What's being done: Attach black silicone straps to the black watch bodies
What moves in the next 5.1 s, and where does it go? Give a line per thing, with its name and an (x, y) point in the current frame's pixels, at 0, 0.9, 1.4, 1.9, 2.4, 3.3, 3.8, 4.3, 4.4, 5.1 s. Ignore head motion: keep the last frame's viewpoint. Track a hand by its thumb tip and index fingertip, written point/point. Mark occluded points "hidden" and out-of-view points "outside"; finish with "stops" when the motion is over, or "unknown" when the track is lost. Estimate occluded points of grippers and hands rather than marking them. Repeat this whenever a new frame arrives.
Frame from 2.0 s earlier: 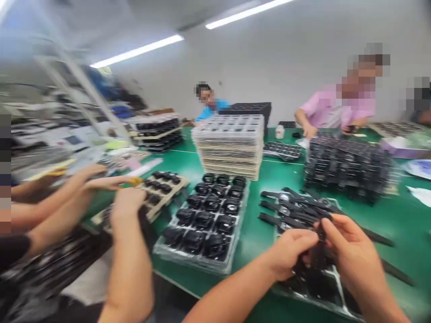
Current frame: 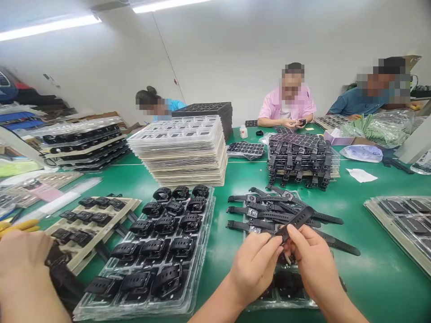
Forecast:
black watch with silicone strap: (284, 240) (271, 254) (273, 244) (279, 241) (284, 247) (279, 245) (280, 246) (275, 248) (279, 247) (286, 244)
left hand: (275, 248)/(284, 240) (261, 239)/(271, 234) (280, 250)/(281, 235) (277, 245)/(279, 237) (281, 254)/(283, 240) (274, 250)/(274, 226) (275, 250)/(274, 235) (271, 246)/(275, 232) (273, 246)/(274, 229) (268, 245)/(276, 237)
right hand: (286, 224)/(285, 242) (264, 265)/(256, 241) (277, 238)/(276, 247) (279, 235)/(278, 245) (293, 239)/(283, 231) (283, 241)/(275, 227) (286, 239)/(279, 241) (279, 239)/(273, 235) (281, 234)/(276, 231) (273, 243)/(280, 235)

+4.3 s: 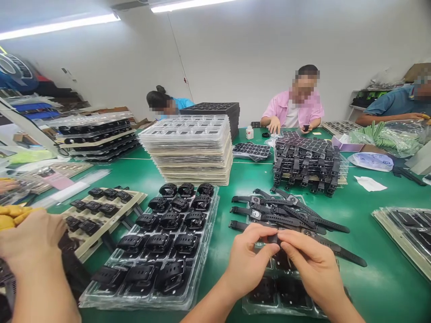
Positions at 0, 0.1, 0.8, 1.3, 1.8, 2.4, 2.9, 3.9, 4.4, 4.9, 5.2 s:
black watch with silicone strap: (280, 251) (284, 251) (294, 248) (304, 248) (296, 251) (297, 252) (296, 248) (260, 234) (257, 237) (255, 241) (253, 243)
black watch with silicone strap: (293, 234) (293, 234) (293, 234) (293, 234) hidden hidden hidden hidden hidden hidden (269, 234)
left hand: (276, 249)/(280, 235) (278, 249)/(280, 232) (273, 248)/(282, 241) (279, 246)/(286, 244) (277, 248)/(287, 242) (279, 249)/(286, 252) (265, 241)/(275, 243) (237, 221)/(244, 223) (245, 226)/(253, 227) (252, 230)/(259, 232) (236, 218)/(239, 214)
right hand: (284, 242)/(279, 238) (287, 237)/(281, 234) (278, 246)/(285, 239) (294, 232)/(297, 228) (280, 244)/(282, 239) (281, 246)/(288, 236) (286, 238)/(287, 230) (258, 232)/(261, 231) (250, 236)/(251, 228) unknown

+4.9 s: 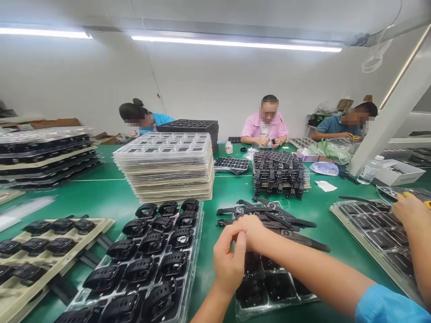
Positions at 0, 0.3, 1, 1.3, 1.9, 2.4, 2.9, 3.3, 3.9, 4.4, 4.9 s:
black watch with silicone strap: hidden (259, 231) (237, 230) (253, 228) (264, 247) (276, 241) (262, 237) (266, 244) (268, 246) (269, 260) (267, 265)
left hand: (243, 233)/(248, 235) (227, 225)/(229, 222) (228, 219)/(233, 216) (250, 219)/(252, 241) (278, 254)/(274, 237) (273, 238)/(273, 229) (251, 228)/(261, 228) (262, 237)/(268, 231) (270, 241)/(278, 241) (267, 232)/(268, 254) (269, 235)/(273, 256)

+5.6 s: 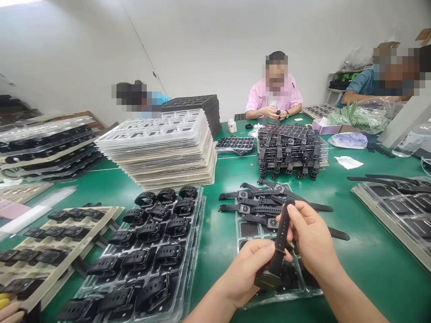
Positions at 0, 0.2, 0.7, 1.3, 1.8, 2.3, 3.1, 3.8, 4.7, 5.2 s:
black watch with silicone strap: (269, 276) (269, 276) (270, 280) (267, 238) (270, 238) (257, 243) (271, 241) stops
left hand: (278, 242)/(291, 266) (278, 243)/(293, 266) (276, 243)/(293, 267) (262, 240)/(268, 223) (260, 243)/(271, 235) (254, 230)/(255, 230) (266, 240)/(265, 223) (267, 239)/(270, 227) (264, 239)/(261, 225) (269, 241)/(267, 224)
right hand: (285, 205)/(282, 214) (285, 205)/(281, 213) (284, 207)/(280, 214) (266, 230)/(262, 224) (269, 223)/(270, 242) (262, 243)/(256, 221) (269, 229)/(266, 231) (278, 235)/(268, 226) (270, 231)/(261, 230) (276, 227)/(269, 226)

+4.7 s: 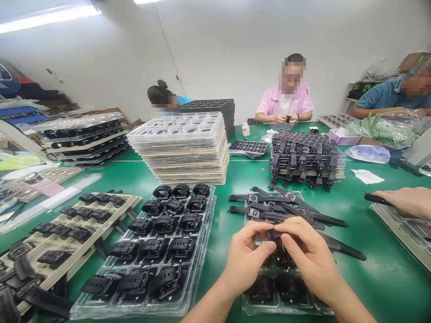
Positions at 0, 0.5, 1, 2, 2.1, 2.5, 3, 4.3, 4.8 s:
black watch with silicone strap: (280, 246) (283, 246) (280, 246) (283, 247) (283, 247) (282, 247) (285, 247) (282, 246) (300, 240)
left hand: (276, 244)/(273, 230) (280, 246)/(279, 229) (278, 245)/(277, 229) (279, 247)/(278, 232) (278, 248)/(278, 233) (278, 243)/(277, 230) (282, 247)/(277, 230) (275, 243)/(277, 239) (269, 237)/(276, 240)
right hand: (282, 236)/(273, 235) (289, 233)/(282, 231) (286, 238)/(278, 236) (287, 234)/(284, 227) (286, 236)/(279, 228) (288, 235)/(280, 237) (288, 235)/(284, 225) (284, 227)/(274, 229) (284, 231)/(286, 227)

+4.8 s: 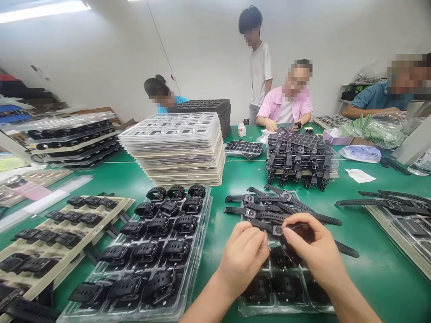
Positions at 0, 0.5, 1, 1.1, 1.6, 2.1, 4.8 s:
black watch with silicone strap: (296, 240) (286, 249) (289, 249) (290, 249) (261, 236) hidden hidden
black watch with silicone strap: (277, 230) hidden hidden hidden hidden (280, 232) (250, 250)
left hand: (265, 238)/(272, 241) (268, 245)/(278, 240) (267, 247)/(278, 245) (264, 244)/(274, 245) (244, 236)/(253, 237) (252, 241)/(260, 243) (246, 221)/(250, 217)
right hand: (280, 231)/(282, 227) (272, 246)/(274, 238) (277, 236)/(279, 231) (280, 234)/(280, 229) (250, 234)/(246, 240) (285, 231)/(289, 232) (288, 269)/(284, 252)

